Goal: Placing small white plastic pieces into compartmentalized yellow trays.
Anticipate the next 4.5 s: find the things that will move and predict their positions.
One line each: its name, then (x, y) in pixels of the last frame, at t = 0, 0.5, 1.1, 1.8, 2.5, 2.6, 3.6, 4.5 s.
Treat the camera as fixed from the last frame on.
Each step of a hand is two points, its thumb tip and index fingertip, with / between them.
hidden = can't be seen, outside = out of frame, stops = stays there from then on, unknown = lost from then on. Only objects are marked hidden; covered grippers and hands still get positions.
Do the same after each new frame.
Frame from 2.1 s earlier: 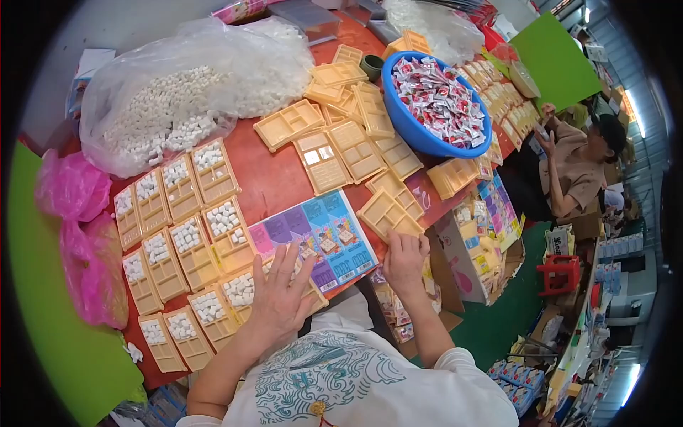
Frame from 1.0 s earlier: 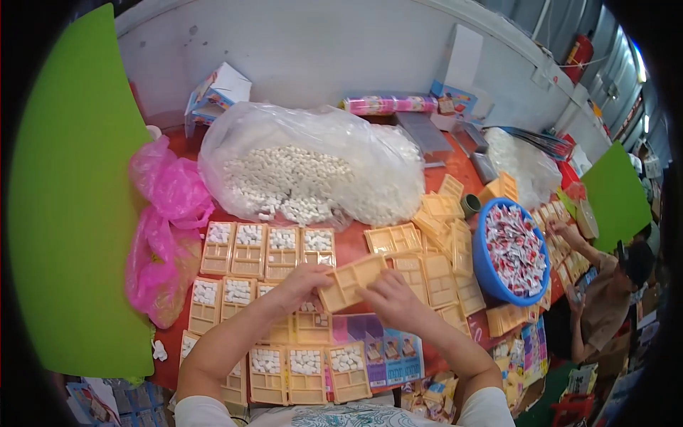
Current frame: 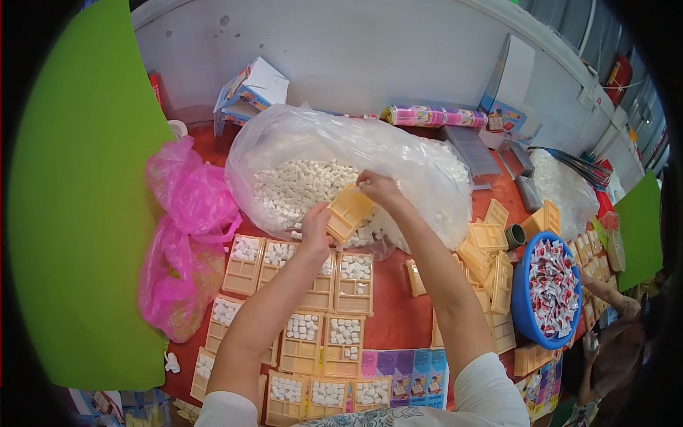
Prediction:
yellow compartment tray: (349, 211) (342, 233) (389, 333) (385, 344) (386, 350) stops
left hand: (329, 208)/(331, 202) (322, 231)/(326, 222) (360, 337)/(371, 320) (367, 386)/(374, 369) (366, 382)/(377, 368) (365, 381)/(377, 369) (361, 332)/(363, 317) (374, 336)/(369, 330)
right hand: (362, 184)/(360, 183) (382, 198)/(385, 198) (417, 302)/(407, 291) (402, 315)/(398, 304) (397, 324)/(396, 315) (396, 324)/(394, 315) (394, 343)/(395, 334) (399, 332)/(399, 321)

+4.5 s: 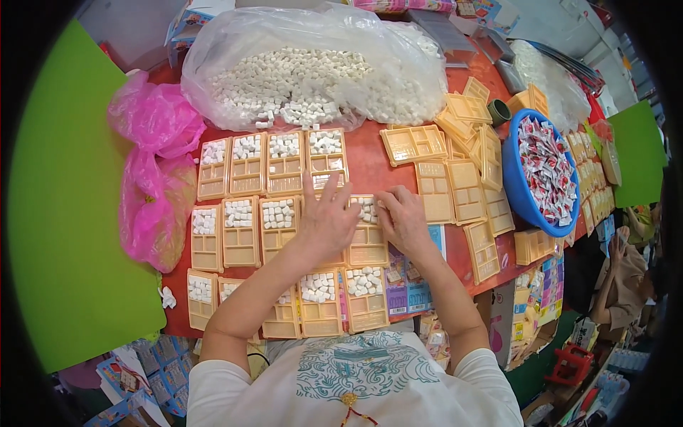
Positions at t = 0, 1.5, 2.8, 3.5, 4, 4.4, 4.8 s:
yellow compartment tray: (433, 191) (433, 191) (426, 188) (429, 179) (390, 181) (343, 139) (299, 99)
left hand: (355, 215)/(349, 209) (363, 229)/(362, 197) (383, 233)/(388, 199) (409, 209)/(418, 186) (359, 138)/(377, 136) (326, 138)/(348, 135) (291, 108)/(300, 101)
right hand: (382, 208)/(380, 195) (389, 215)/(386, 205) (423, 206)/(431, 203) (435, 194)/(444, 175) (428, 199)/(422, 186) (365, 146)/(357, 133) (351, 76)/(343, 65)

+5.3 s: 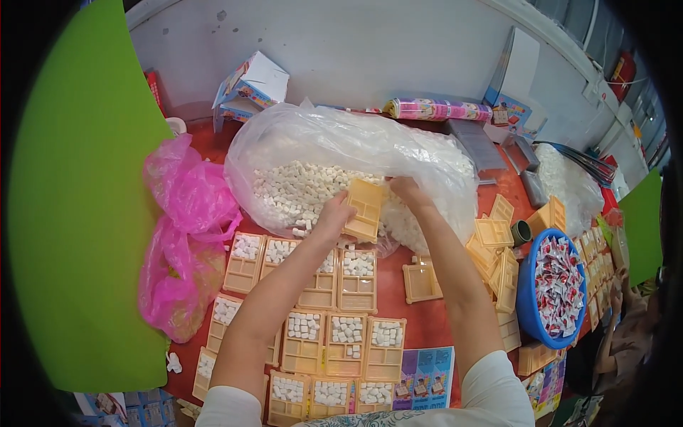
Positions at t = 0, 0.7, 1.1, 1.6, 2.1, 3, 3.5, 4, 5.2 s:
yellow compartment tray: (363, 209) (368, 235) (359, 278) (413, 365) (423, 394) (411, 398) stops
left hand: (355, 210)/(355, 192) (355, 241)/(359, 217) (347, 286)/(349, 256) (399, 372)/(405, 340) (377, 411)/(383, 387) (382, 398)/(400, 386) (382, 199)/(384, 190) (386, 191)/(386, 186) (412, 389)/(418, 384)
right hand: (391, 180)/(388, 180) (394, 197)/(386, 188) (391, 242)/(388, 232) (441, 338)/(431, 328) (444, 371)/(437, 363) (418, 396)/(423, 384) (434, 391)/(436, 385) (442, 393)/(444, 386) (431, 401)/(434, 397)

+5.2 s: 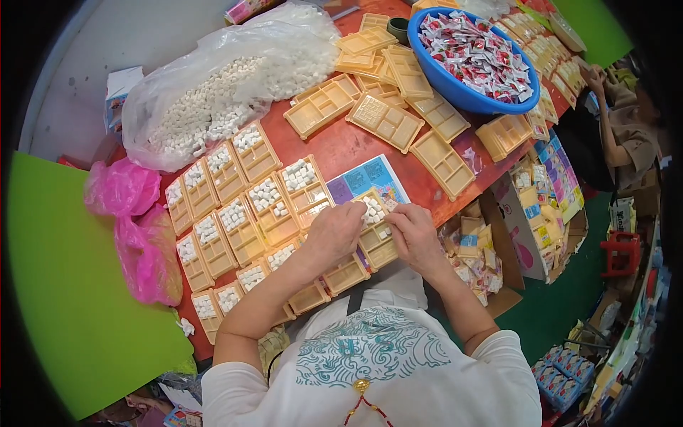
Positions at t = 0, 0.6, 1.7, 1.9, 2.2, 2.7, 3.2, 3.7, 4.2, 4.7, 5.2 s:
yellow compartment tray: (443, 163) (443, 163) (443, 163) (443, 163) (443, 163) (444, 164) (337, 165) (242, 147) (232, 111) (244, 105) (244, 129)
left hand: (361, 220)/(363, 212) (347, 229)/(349, 220) (347, 226)/(347, 215) (351, 228)/(352, 215) (364, 220)/(362, 200) (364, 222)/(364, 204) (352, 186)/(353, 165) (232, 148)/(234, 136) (222, 108)/(222, 98) (232, 104)/(238, 95) (235, 129)/(238, 111)
right hand: (394, 226)/(392, 219) (390, 223)/(391, 218) (387, 216)/(390, 212) (378, 202)/(379, 198) (381, 207)/(379, 199) (443, 186)/(448, 182) (364, 204)/(363, 194) (244, 86)/(244, 85) (246, 79)/(248, 78) (230, 77)/(229, 77) (250, 91)/(249, 85)

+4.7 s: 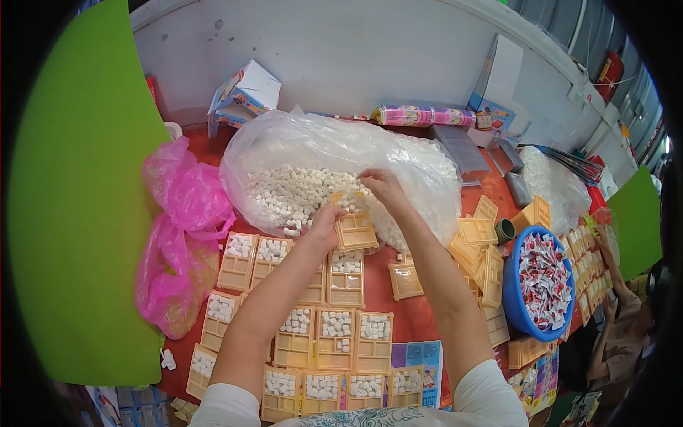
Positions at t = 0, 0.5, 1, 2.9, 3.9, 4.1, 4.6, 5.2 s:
yellow compartment tray: (353, 220) (351, 253) (420, 348) (436, 386) stops
yellow compartment tray: (461, 314) (461, 314) (461, 314) (450, 312) (455, 324) (449, 328) (449, 329) (462, 326)
left hand: (344, 210)/(351, 203) (342, 246)/(351, 227) (413, 344)/(420, 322) (415, 355)/(437, 334) (444, 316)/(447, 293) (440, 314)/(442, 290) (444, 311)/(448, 288) (445, 323)/(453, 314)
right hand: (361, 186)/(356, 182) (373, 219)/(372, 209) (437, 326)/(433, 304) (449, 330)/(451, 328) (456, 301)/(457, 288) (445, 324)/(448, 307) (438, 336)/(438, 315) (456, 306)/(449, 295)

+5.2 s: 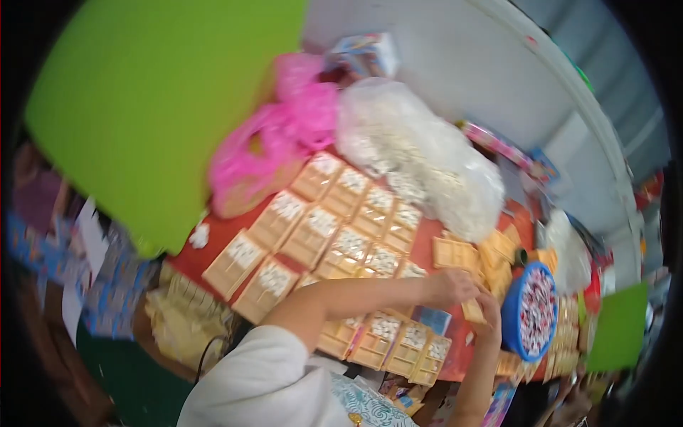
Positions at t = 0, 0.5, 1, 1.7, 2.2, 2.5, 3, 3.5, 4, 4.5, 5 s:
yellow compartment tray: (473, 307) (409, 197) (402, 184) (411, 194) (401, 185) (406, 179) (444, 171) (416, 185) (401, 172) (408, 185) (407, 187)
left hand: (462, 298)/(471, 292) (411, 196)/(413, 180) (398, 179)/(401, 166) (411, 186)/(414, 171) (399, 173)/(397, 163) (404, 171)/(405, 160) (397, 162)/(396, 146) (406, 175)/(408, 176) (394, 167)/(393, 168) (404, 179)/(403, 178) (402, 183)/(402, 183)
right hand: (472, 291)/(469, 281) (443, 198)/(436, 194) (427, 185)/(428, 184) (422, 177)/(418, 172) (428, 181)/(427, 177) (428, 179)/(426, 176) (455, 169)/(454, 159) (426, 174)/(419, 165) (432, 183)/(434, 172) (426, 174)/(423, 169) (432, 188)/(432, 187)

